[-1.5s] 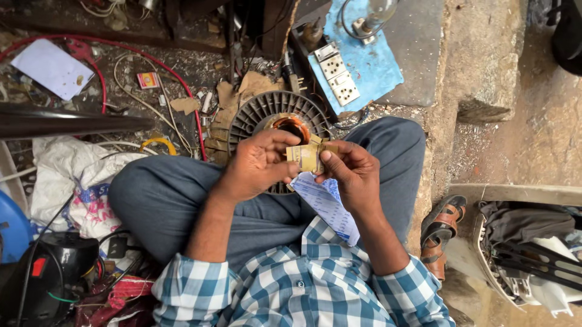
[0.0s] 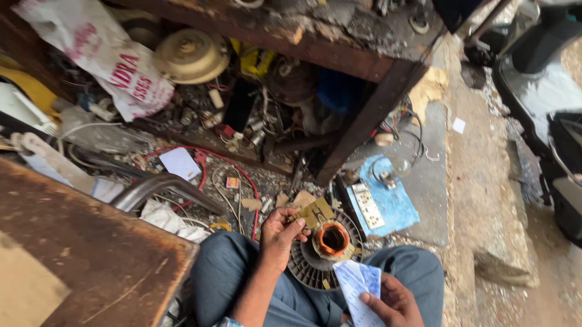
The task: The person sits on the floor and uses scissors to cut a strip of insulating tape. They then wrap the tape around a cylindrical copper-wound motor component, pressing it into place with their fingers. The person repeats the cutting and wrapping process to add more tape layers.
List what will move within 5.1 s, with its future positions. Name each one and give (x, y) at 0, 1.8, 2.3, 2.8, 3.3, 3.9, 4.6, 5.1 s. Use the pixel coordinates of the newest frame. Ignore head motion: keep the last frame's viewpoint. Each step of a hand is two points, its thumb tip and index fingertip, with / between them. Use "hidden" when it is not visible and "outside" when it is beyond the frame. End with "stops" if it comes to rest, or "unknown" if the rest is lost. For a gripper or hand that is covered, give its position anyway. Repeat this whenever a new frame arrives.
orange-handled scissors: hidden hidden (294, 157) (335, 275) (360, 297) (350, 298) (353, 315) (334, 290)
yellow printed insulating tape strip: (314, 214) (336, 226) (350, 241) (366, 257) (355, 240) (342, 225) (314, 210) (354, 229)
left hand: (304, 218)/(298, 209) (331, 230)/(328, 220) (318, 232)/(322, 225) (330, 259)/(346, 258) (337, 243)/(338, 227) (325, 234)/(323, 222) (312, 224)/(309, 217) (337, 228)/(345, 222)

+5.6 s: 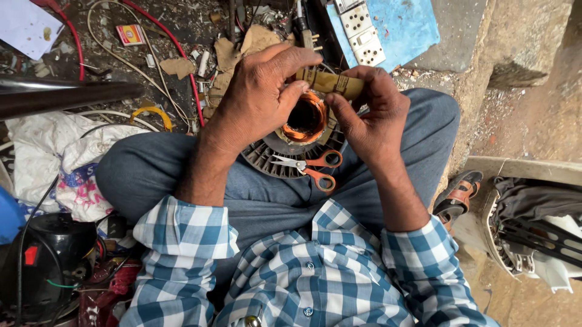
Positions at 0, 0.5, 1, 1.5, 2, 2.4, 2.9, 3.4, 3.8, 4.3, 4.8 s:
orange-handled scissors: (307, 166) (307, 166) (307, 166) (307, 166) (307, 166) (308, 171) (313, 173) (319, 178) (334, 191) (340, 183) (330, 179)
yellow printed insulating tape strip: (327, 83) (327, 91) (324, 94) (340, 93) (335, 92) (321, 76) (320, 68) (321, 69) (324, 70) (337, 54) (340, 69)
left hand: (304, 80)/(315, 56) (302, 87)/(300, 77) (297, 90)/(294, 82) (323, 108)/(325, 56) (325, 105)/(323, 54) (317, 90)/(298, 45) (315, 87)/(306, 46) (315, 85)/(309, 46) (314, 79)/(310, 49) (308, 71)/(307, 53) (321, 95)/(324, 67)
right hand: (328, 96)/(344, 77) (329, 97)/(343, 84) (327, 100)/(340, 87) (346, 114)/(369, 85) (350, 117)/(375, 79) (320, 180)/(315, 160) (332, 183)/(316, 155) (333, 179)/(321, 157) (342, 177)/(338, 156) (338, 208)/(340, 147) (328, 208)/(328, 152)

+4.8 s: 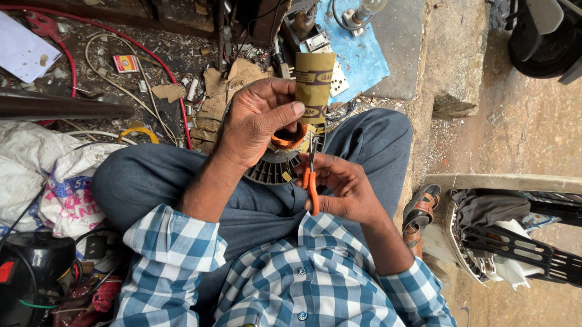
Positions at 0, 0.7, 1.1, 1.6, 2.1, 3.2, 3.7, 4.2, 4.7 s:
orange-handled scissors: (311, 176) (315, 165) (317, 165) (323, 158) (323, 155) (323, 157) (322, 154) (321, 153) (304, 194)
yellow printed insulating tape strip: (314, 87) (320, 98) (321, 100) (326, 110) (326, 110) (326, 118) (327, 117) (330, 114) (297, 72)
left hand: (301, 107)/(302, 86) (308, 117)/(307, 105) (309, 118)/(308, 105) (313, 128)/(312, 117) (313, 128)/(312, 116) (313, 114)/(315, 119) (317, 117)/(318, 120) (318, 124)/(320, 109) (282, 87)/(284, 68)
right hand: (310, 206)/(307, 158) (316, 191)/(316, 147) (316, 189)/(316, 145) (318, 182)/(321, 142) (317, 178)/(323, 140) (318, 181)/(328, 124) (316, 179)/(326, 130) (315, 179)/(324, 132) (310, 207)/(310, 190)

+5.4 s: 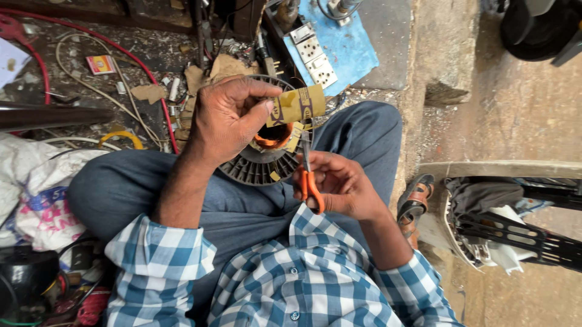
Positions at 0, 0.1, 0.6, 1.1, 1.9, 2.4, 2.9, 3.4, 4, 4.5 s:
orange-handled scissors: (307, 176) (305, 173) (317, 164) (312, 163) (316, 155) (308, 156) (304, 152) (304, 156) (293, 174) (301, 200)
yellow printed insulating tape strip: (297, 105) (300, 110) (302, 118) (304, 117) (299, 114) (296, 115) (299, 112) (302, 119) (289, 140) (270, 175)
left hand: (269, 105)/(275, 94) (272, 109)/(278, 98) (274, 112)/(281, 105) (276, 115)/(282, 107) (271, 108)/(286, 99) (269, 110)/(284, 102) (270, 113)/(288, 106) (270, 114)/(288, 107) (259, 141)/(278, 130) (235, 152)/(243, 137)
right hand: (312, 205)/(301, 159) (315, 203)/(299, 159) (331, 193)/(308, 150) (329, 190)/(305, 151) (336, 178)/(312, 146) (321, 178)/(306, 144) (309, 177)/(300, 140) (308, 180)/(301, 142) (300, 199)/(294, 158) (307, 215)/(300, 178)

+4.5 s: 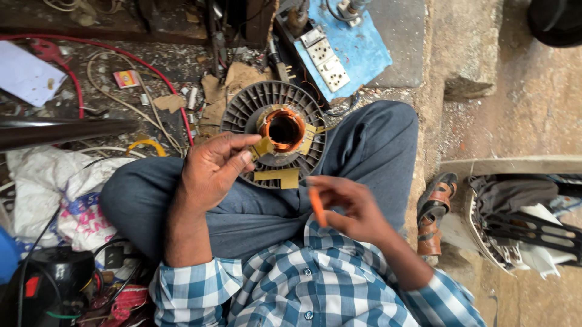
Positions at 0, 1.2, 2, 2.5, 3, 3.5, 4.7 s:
orange-handled scissors: (316, 202) (364, 244) stops
copper-wound motor stator: (283, 130) (286, 130) (281, 142) (281, 140) (278, 136) (278, 136) (274, 149)
small yellow insulating tape piece: (262, 147) (299, 148) stops
left hand: (250, 156)/(257, 142) (284, 137)/(278, 128) (273, 135)/(279, 131) (276, 135)/(269, 136) (277, 131)/(277, 94) (274, 107)/(270, 71) (284, 140)/(281, 139)
right hand: (322, 217)/(314, 180) (330, 139)/(331, 132) (293, 148)/(294, 148) (294, 143)/(295, 146) (301, 130)/(303, 130) (311, 103)/(309, 97) (297, 150)/(304, 142)

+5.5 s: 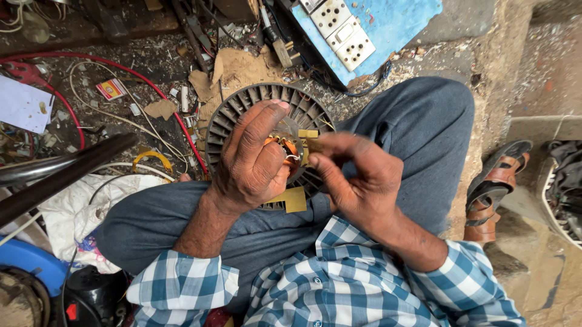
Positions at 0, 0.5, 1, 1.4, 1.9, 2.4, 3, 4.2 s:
copper-wound motor stator: (283, 153) (285, 147) (280, 153) (280, 151) (389, 192) (413, 206) (409, 207) (417, 210)
small yellow insulating tape piece: (306, 153) (312, 146) (311, 145) (305, 145) (410, 175) hidden hidden hidden
left hand: (279, 147)/(272, 154) (282, 142)/(277, 147) (275, 140)/(288, 122) (267, 143)/(271, 129) (372, 193)/(386, 181) (407, 210)/(417, 197) (411, 217)/(414, 213) (414, 216)/(434, 209)
right hand: (313, 159)/(322, 138) (312, 162)/(317, 144) (316, 159)/(323, 130) (305, 161)/(302, 140) (416, 195)/(412, 175) (442, 212)/(446, 193) (428, 218)/(433, 191) (432, 219)/(442, 192)

